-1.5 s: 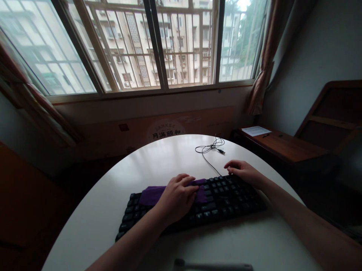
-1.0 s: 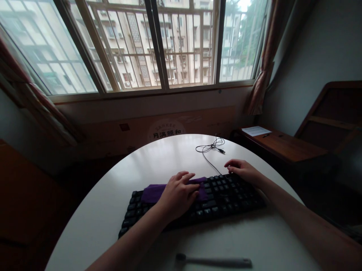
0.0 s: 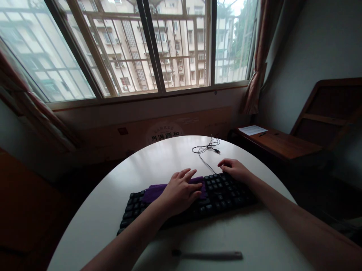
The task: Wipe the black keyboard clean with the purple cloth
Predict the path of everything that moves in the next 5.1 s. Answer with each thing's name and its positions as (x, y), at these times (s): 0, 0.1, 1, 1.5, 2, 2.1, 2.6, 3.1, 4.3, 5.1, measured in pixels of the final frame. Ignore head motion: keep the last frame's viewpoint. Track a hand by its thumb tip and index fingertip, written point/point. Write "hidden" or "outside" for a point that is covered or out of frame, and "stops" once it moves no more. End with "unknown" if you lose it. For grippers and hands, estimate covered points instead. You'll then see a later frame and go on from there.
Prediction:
purple cloth: (162, 191) (164, 190) (164, 189) (186, 183) (199, 176) (200, 178) (257, 151) (228, 171) (217, 192) (219, 191)
left hand: (200, 193)/(204, 186) (203, 194)/(206, 186) (203, 192)/(207, 185) (192, 162)/(193, 165) (201, 158)/(204, 159) (201, 160)/(205, 161) (148, 163)/(151, 162) (146, 178)/(147, 176) (155, 185)/(156, 183) (155, 185)/(156, 183)
right hand: (221, 168)/(218, 168) (221, 168)/(218, 168) (221, 168)/(218, 168) (217, 163)/(212, 159) (210, 172)/(206, 172) (214, 167)/(210, 168) (254, 139)/(249, 138) (225, 168)/(227, 170) (211, 182)/(199, 170) (214, 182)/(205, 165)

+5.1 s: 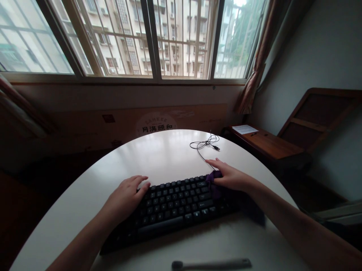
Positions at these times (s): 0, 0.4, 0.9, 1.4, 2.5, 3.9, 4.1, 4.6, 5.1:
purple cloth: (219, 190) (235, 195) (240, 200) (240, 202) (229, 198) (239, 205) stops
left hand: (149, 183)/(149, 180) (149, 183)/(148, 180) (156, 186)/(152, 188) stops
right hand: (215, 181)/(205, 162) (214, 182)/(213, 181) (217, 187)/(212, 189) (219, 186)/(212, 188) (221, 187)/(215, 182) (221, 185)/(214, 183) (221, 184)/(212, 181) (221, 184)/(213, 183) (222, 183)/(215, 183)

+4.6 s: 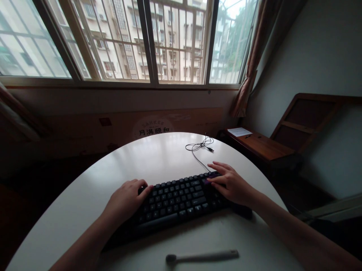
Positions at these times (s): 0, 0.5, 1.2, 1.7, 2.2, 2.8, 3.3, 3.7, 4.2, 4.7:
purple cloth: (231, 202) (230, 201) (234, 199) (235, 200) (233, 201) (244, 187) (242, 194) (239, 195) stops
right hand: (214, 184)/(207, 183) (216, 183)/(209, 183) (218, 181)/(213, 179) (218, 180)/(213, 181) (218, 180)/(212, 179) (243, 157)/(240, 157) (232, 178)/(229, 179) (220, 176)/(215, 163) (221, 177)/(214, 161) (224, 176)/(216, 162)

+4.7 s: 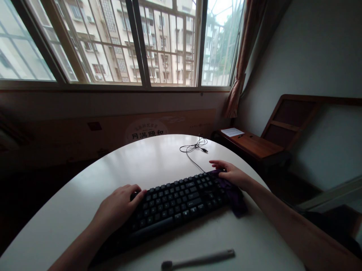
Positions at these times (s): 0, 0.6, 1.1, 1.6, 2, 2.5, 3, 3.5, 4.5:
purple cloth: (233, 194) (232, 195) (231, 194) (235, 183) (252, 197) (252, 200) stops
right hand: (218, 176)/(209, 162) (217, 176)/(209, 161) (217, 176)/(208, 163) (234, 157)/(230, 156) (226, 173)/(227, 171) (217, 173)/(216, 165) (218, 172)/(217, 166) (226, 173)/(219, 165) (221, 162)/(224, 163)

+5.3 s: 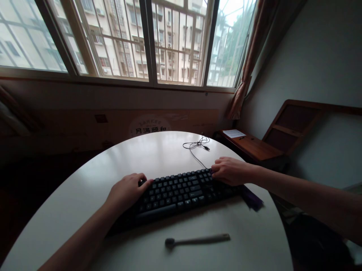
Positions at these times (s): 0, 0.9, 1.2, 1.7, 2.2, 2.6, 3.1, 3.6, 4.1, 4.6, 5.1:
purple cloth: (247, 193) (248, 194) (251, 175) (212, 184) (212, 169) (220, 184) (288, 162) (195, 187) (137, 201) (143, 203) (144, 203)
left hand: (152, 179)/(146, 184) (152, 179)/(146, 185) (152, 179)/(147, 185) (152, 180)/(147, 185) (153, 180)/(147, 185) (152, 180)/(147, 184) (150, 178)/(146, 181) (149, 237)/(156, 231) (149, 233)/(153, 225) (158, 233)/(159, 208) (156, 229)/(159, 209)
right hand: (216, 179)/(219, 180) (247, 179)/(251, 188) (234, 143)/(234, 148) (199, 176)/(200, 177) (206, 194)/(213, 195) (231, 190)/(233, 195) (264, 147)/(256, 145) (180, 190)/(175, 199) (121, 207)/(108, 196) (111, 214)/(107, 189) (116, 211)/(109, 186)

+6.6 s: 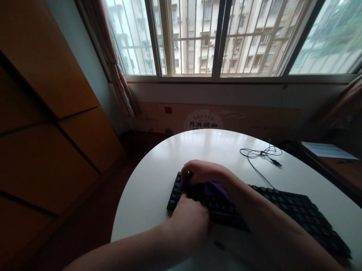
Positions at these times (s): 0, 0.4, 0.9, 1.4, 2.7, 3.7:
purple cloth: (205, 189) (203, 192) (200, 192) (214, 184) (196, 192) (229, 150)
left hand: (209, 222)/(209, 214) (211, 222)/(209, 214) (212, 223)/(204, 220) (218, 227)/(206, 227) (216, 228)/(207, 227) (206, 193)/(197, 198)
right hand: (190, 185)/(183, 183) (186, 187)/(186, 180) (186, 186)/(185, 181) (198, 183)/(197, 176) (191, 184)/(188, 179) (220, 142)/(222, 142)

